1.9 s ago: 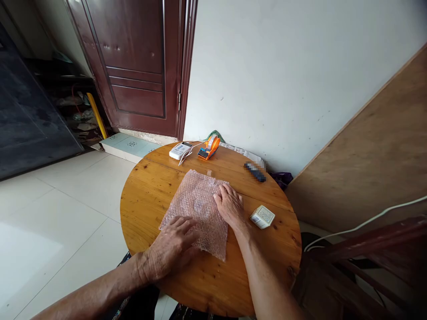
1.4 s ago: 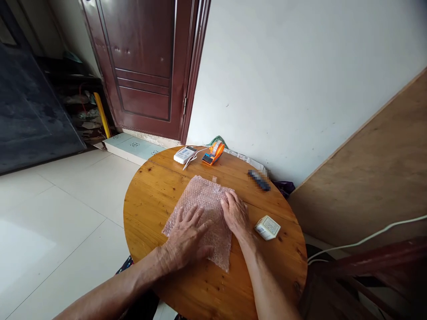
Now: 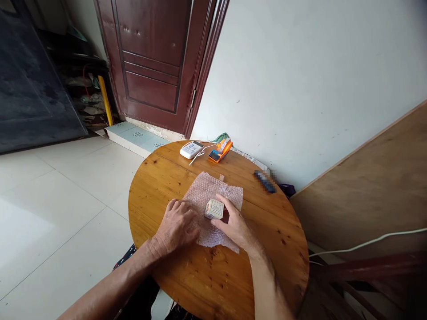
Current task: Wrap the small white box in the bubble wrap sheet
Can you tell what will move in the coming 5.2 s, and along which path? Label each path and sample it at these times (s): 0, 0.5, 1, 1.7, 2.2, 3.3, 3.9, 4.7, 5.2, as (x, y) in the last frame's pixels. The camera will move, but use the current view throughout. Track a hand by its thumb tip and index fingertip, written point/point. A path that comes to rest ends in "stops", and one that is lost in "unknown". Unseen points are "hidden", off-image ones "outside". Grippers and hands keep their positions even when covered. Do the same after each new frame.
pink bubble wrap sheet: (212, 208) (211, 206) (212, 205) (218, 202) (217, 203) (211, 198) (214, 197) (222, 202) (224, 208)
left hand: (196, 225)/(197, 217) (199, 226)/(197, 221) (185, 241)/(196, 218) (210, 206)/(210, 206) (211, 208)/(210, 207) (185, 199)/(183, 190) (195, 205)/(195, 205) (211, 212)/(211, 213) (212, 212)/(217, 212)
right hand: (216, 219)/(215, 195) (213, 219)/(211, 201) (214, 219)/(214, 198) (227, 213)/(227, 216) (227, 217)/(227, 216) (211, 217)/(207, 208) (211, 217)/(206, 210) (229, 211)/(225, 197) (232, 216)/(244, 206)

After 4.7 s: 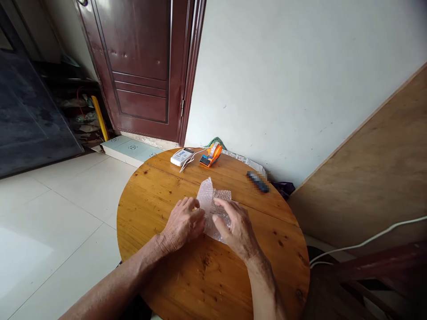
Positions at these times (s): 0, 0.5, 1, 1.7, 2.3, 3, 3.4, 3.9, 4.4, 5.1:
pink bubble wrap sheet: (212, 206) (216, 213) (216, 211) (208, 203) (207, 204) (209, 205) (209, 206) (211, 202) (210, 202) (206, 214)
left hand: (202, 217)/(202, 219) (202, 217)/(208, 217) (202, 216)/(207, 218) (204, 218)/(209, 214) (203, 217)/(204, 205) (202, 220)/(211, 207) (203, 221)/(211, 215) (203, 224)/(213, 213) (205, 220)/(215, 216) (204, 218)/(197, 199)
right hand: (218, 215)/(214, 201) (223, 220)/(236, 208) (221, 222)/(228, 210) (210, 214)/(211, 202) (212, 226)/(212, 200) (216, 209)/(214, 198) (221, 203)/(223, 199) (207, 196)/(212, 198) (207, 191)/(207, 194) (203, 211)/(199, 204)

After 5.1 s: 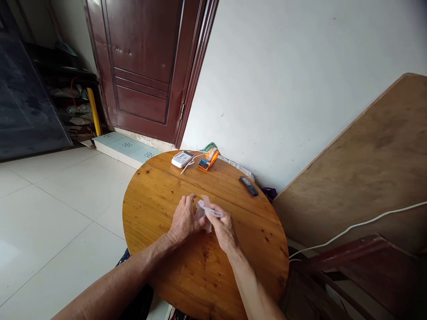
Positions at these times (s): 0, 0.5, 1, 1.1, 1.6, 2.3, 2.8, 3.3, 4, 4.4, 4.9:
pink bubble wrap sheet: (206, 213) (202, 225) (206, 215) (205, 214) (205, 212) (204, 212) (205, 212) (203, 214) (202, 218) stops
left hand: (203, 217)/(197, 199) (194, 227)/(206, 209) (205, 224)/(209, 210) (205, 222)/(207, 209) (202, 212)/(199, 197) (201, 213)/(201, 208) (203, 215)/(203, 209) (206, 214)/(203, 202) (204, 208)/(199, 192) (200, 211)/(201, 196) (199, 211)/(206, 207)
right hand: (205, 210)/(201, 204) (209, 232)/(199, 213) (209, 207)/(202, 203) (207, 205)/(201, 202) (208, 209)/(206, 199) (206, 212)/(208, 204) (204, 212)/(203, 207) (208, 211)/(207, 204) (208, 211)/(210, 197) (208, 209)/(209, 196) (211, 203)/(208, 194)

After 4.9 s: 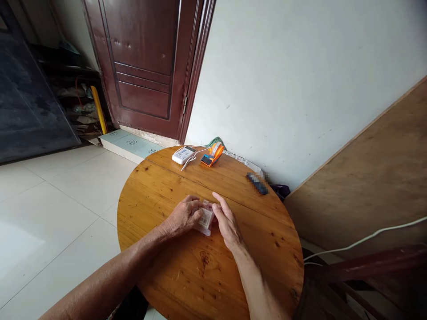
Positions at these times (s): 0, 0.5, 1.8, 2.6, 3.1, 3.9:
left hand: (200, 211)/(208, 206) (201, 211)/(208, 207) (202, 208)/(204, 200) (202, 220)/(201, 197) stops
right hand: (213, 202)/(211, 192) (210, 199)/(205, 197) (211, 206)/(209, 191) (209, 208)/(203, 203) (208, 209)/(202, 206) (210, 213)/(202, 212)

